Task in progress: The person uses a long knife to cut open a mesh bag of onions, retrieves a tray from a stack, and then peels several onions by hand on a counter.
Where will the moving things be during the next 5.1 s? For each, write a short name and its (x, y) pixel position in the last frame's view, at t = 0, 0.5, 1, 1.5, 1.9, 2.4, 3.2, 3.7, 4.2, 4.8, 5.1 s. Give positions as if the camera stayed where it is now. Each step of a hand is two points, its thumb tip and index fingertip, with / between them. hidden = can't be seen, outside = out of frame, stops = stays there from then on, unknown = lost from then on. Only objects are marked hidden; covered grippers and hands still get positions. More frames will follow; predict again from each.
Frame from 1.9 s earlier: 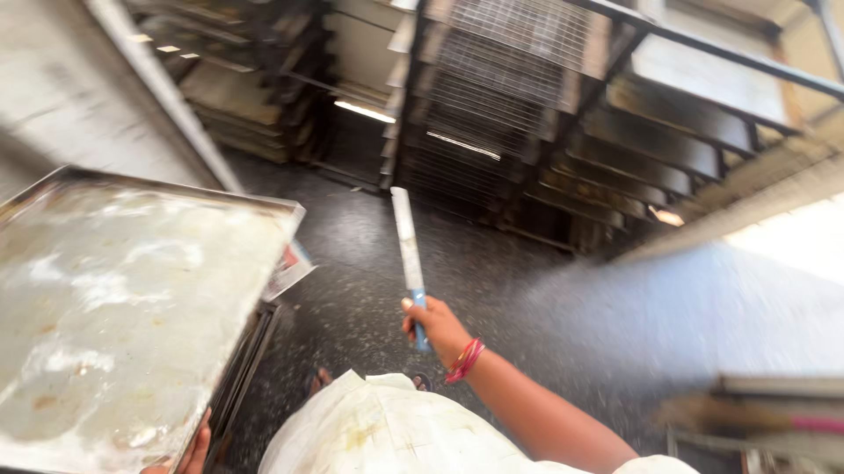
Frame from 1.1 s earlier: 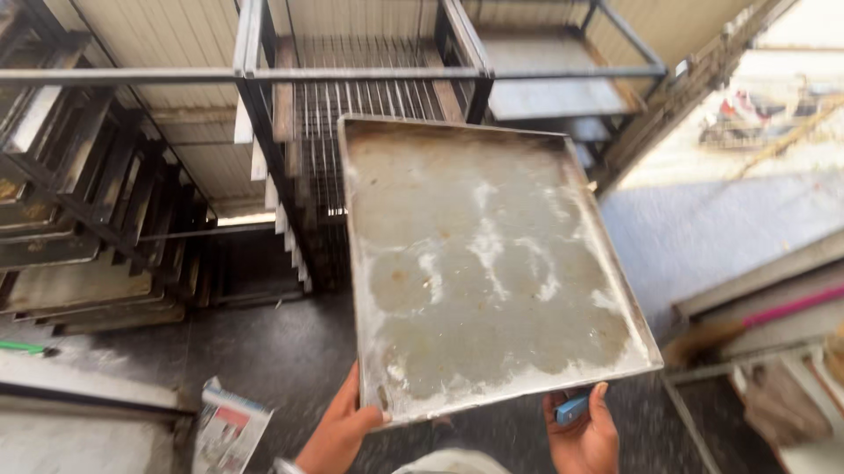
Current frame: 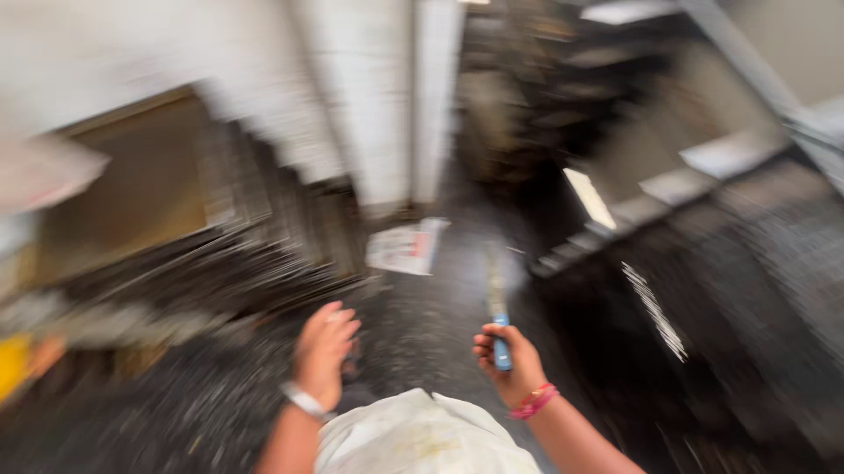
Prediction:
long knife with blue handle: (497, 305) (277, 206) (263, 207) (201, 150) (214, 135) (249, 104) (203, 210) (144, 185) (222, 156) (268, 116) (269, 116)
brown-stained baking tray with red crumbs: (121, 187) (121, 187) (128, 183) (127, 250) (208, 203) (193, 177) (163, 186) (178, 185) (174, 179) (205, 178) (195, 173)
left hand: (335, 324)/(338, 309) (176, 256)/(201, 266) (155, 246)/(177, 252) (168, 337)/(181, 330) (213, 300)/(224, 300) (220, 276)/(157, 275) (193, 282)/(140, 279) (168, 287)/(119, 266) (157, 284)/(110, 291) (134, 287)/(127, 272) (88, 243)/(65, 268)
right hand: (498, 327)/(490, 330) (284, 243)/(279, 253) (269, 243)/(267, 250) (246, 179)/(257, 181) (263, 140)/(266, 131) (287, 112)/(307, 114) (254, 207)/(276, 199) (211, 183)/(221, 175) (274, 165)/(289, 162) (311, 127)/(328, 126) (306, 136)/(324, 135)

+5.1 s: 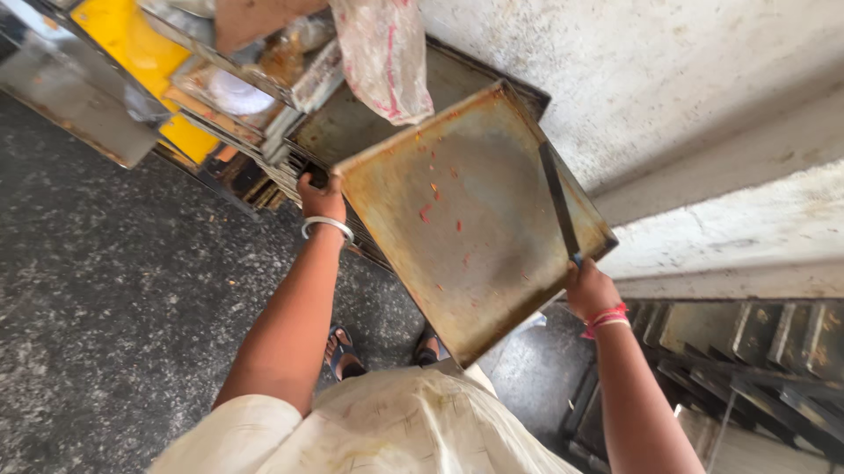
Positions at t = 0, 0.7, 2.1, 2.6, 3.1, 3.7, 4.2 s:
long knife with blue handle: (561, 211) (554, 188) (545, 180) (523, 175) (421, 214) (418, 222) (562, 222)
brown-stained baking tray with red crumbs: (472, 217) (454, 226) stops
left hand: (343, 174)/(308, 169) (365, 274)/(353, 232) (381, 289)/(350, 251) (380, 293)/(348, 247) (380, 290)/(348, 244) (368, 282)/(346, 231) (331, 221)/(285, 191)
right hand: (571, 263)/(581, 272) (571, 258)/(584, 242) (544, 244)/(562, 252) (533, 238)/(534, 234) (471, 259)/(485, 255) (469, 264)/(482, 258) (580, 278)/(593, 280)

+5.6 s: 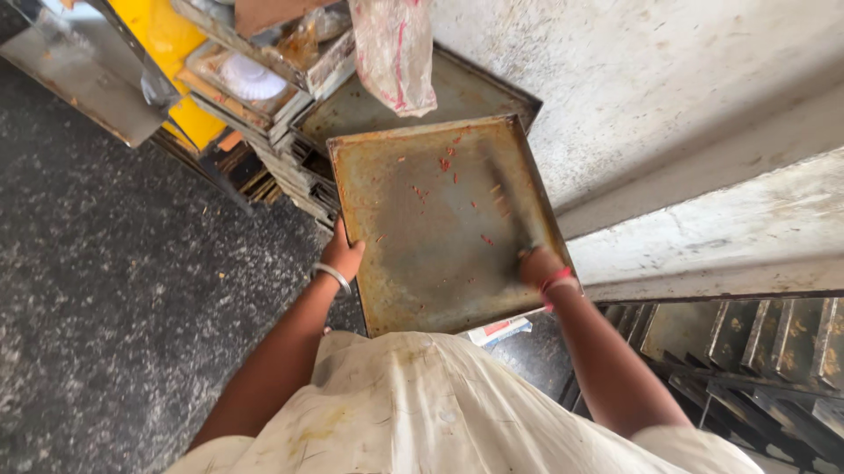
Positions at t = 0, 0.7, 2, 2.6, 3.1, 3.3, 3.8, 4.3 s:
long knife with blue handle: (509, 211) (544, 209) (430, 206) (422, 238) (475, 225) (436, 238) (449, 253) (529, 207)
brown-stained baking tray with red crumbs: (446, 224) (448, 223) (454, 219) (452, 221) (452, 227) (456, 217) (467, 214) (463, 221)
left hand: (361, 242)/(341, 207) (366, 247)/(346, 212) (377, 282)/(353, 248) (363, 235)/(344, 202) (338, 269)/(325, 259) (340, 248)/(328, 238) (332, 215)/(326, 216) (350, 249)/(338, 246)
right hand: (515, 254)/(531, 246) (554, 266)/(560, 273) (468, 259)/(478, 255) (472, 282)/(483, 275) (502, 269)/(521, 256) (485, 284)/(503, 279) (505, 288)/(511, 276) (535, 258)/(547, 262)

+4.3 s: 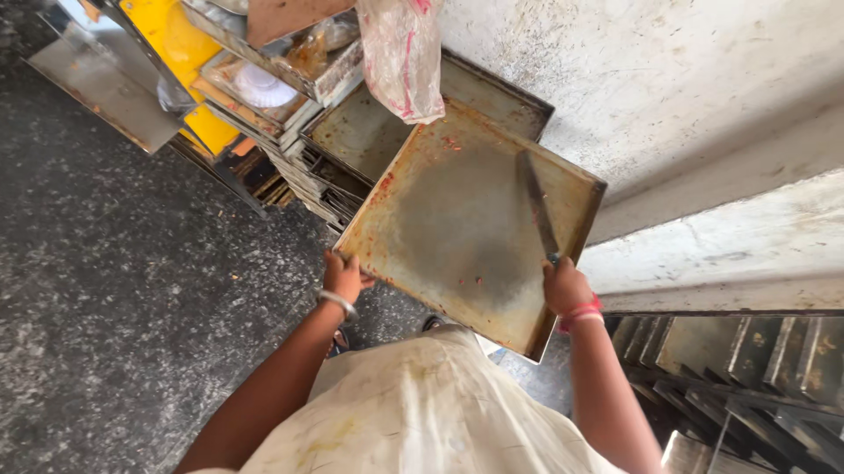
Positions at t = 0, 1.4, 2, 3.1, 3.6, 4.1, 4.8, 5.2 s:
long knife with blue handle: (539, 211) (536, 179) (450, 238) (505, 193) (489, 164) (478, 201) (501, 185) (534, 218)
left hand: (358, 252)/(346, 249) (362, 252)/(345, 235) (363, 251)/(346, 236) (363, 256)/(343, 241) (363, 254)/(346, 237) (359, 258)/(341, 244) (358, 259)/(340, 244) (360, 270)/(348, 259)
right hand: (544, 263)/(557, 267) (558, 230)/(576, 228) (503, 275)/(512, 266) (517, 235)/(523, 228) (511, 212)/(510, 214) (507, 259)/(510, 255) (515, 236)/(526, 236) (541, 267)/(551, 274)

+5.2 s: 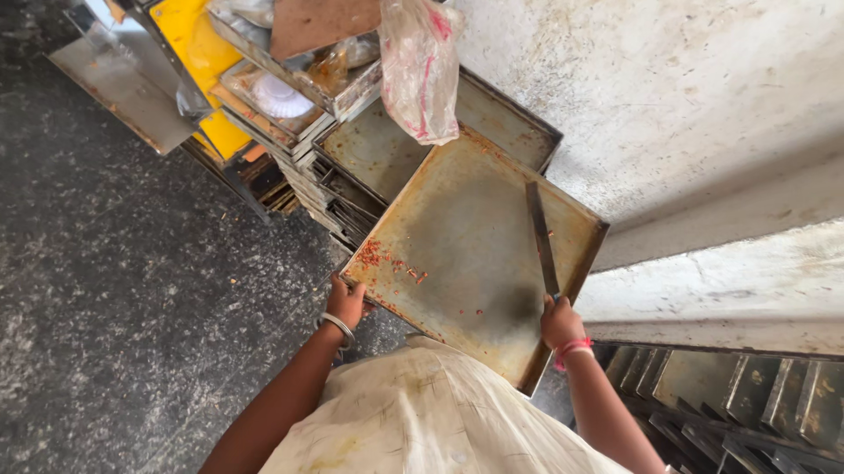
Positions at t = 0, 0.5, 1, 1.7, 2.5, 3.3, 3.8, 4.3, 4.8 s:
long knife with blue handle: (542, 245) (564, 255) (539, 205) (485, 240) (434, 224) (450, 224) (476, 207) (504, 209) (512, 217)
brown-stained baking tray with red crumbs: (475, 255) (471, 259) (474, 251) (475, 258) (500, 252) (499, 251) (491, 245) (463, 229) (476, 240)
left hand: (365, 284)/(353, 273) (360, 284)/(343, 268) (359, 266)/(345, 248) (364, 285)/(352, 277) (399, 334)/(388, 281) (400, 327)/(388, 281) (391, 295)/(386, 283) (410, 281)/(362, 251) (389, 277)/(372, 239)
right hand: (547, 294)/(556, 302) (573, 313)/(586, 318) (556, 257)/(572, 256) (503, 296)/(513, 291) (427, 258)/(424, 267) (441, 256)/(439, 268) (484, 267)/(480, 256) (503, 253)/(513, 261) (516, 264)/(525, 269)

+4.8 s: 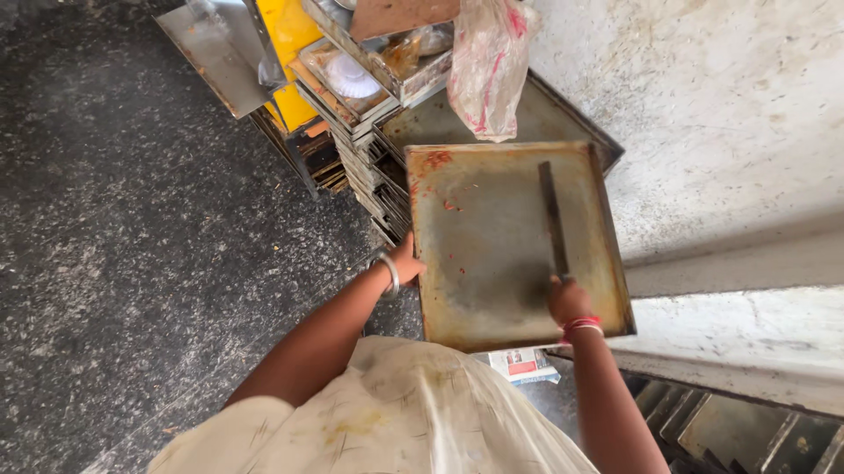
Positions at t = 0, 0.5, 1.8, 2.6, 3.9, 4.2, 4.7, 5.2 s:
long knife with blue handle: (554, 226) (511, 204) (550, 348) (491, 357) (499, 302) (487, 313) (467, 387) (485, 436)
brown-stained baking tray with red crumbs: (514, 244) (520, 244) (502, 248) (501, 245) (500, 255) (498, 253) (494, 250) (491, 258)
left hand: (422, 267)/(411, 227) (416, 312)/(405, 262) (405, 282)/(403, 275) (407, 287)/(404, 284) (400, 327)/(398, 345) (395, 324)/(392, 338) (399, 336)/(396, 349) (400, 342)/(399, 345)
right hand: (551, 274)/(559, 281) (528, 256)/(541, 258) (526, 378)/(556, 366) (479, 438)/(487, 438) (481, 355)/(461, 368) (466, 379)/(449, 393) (441, 454)/(430, 466) outside

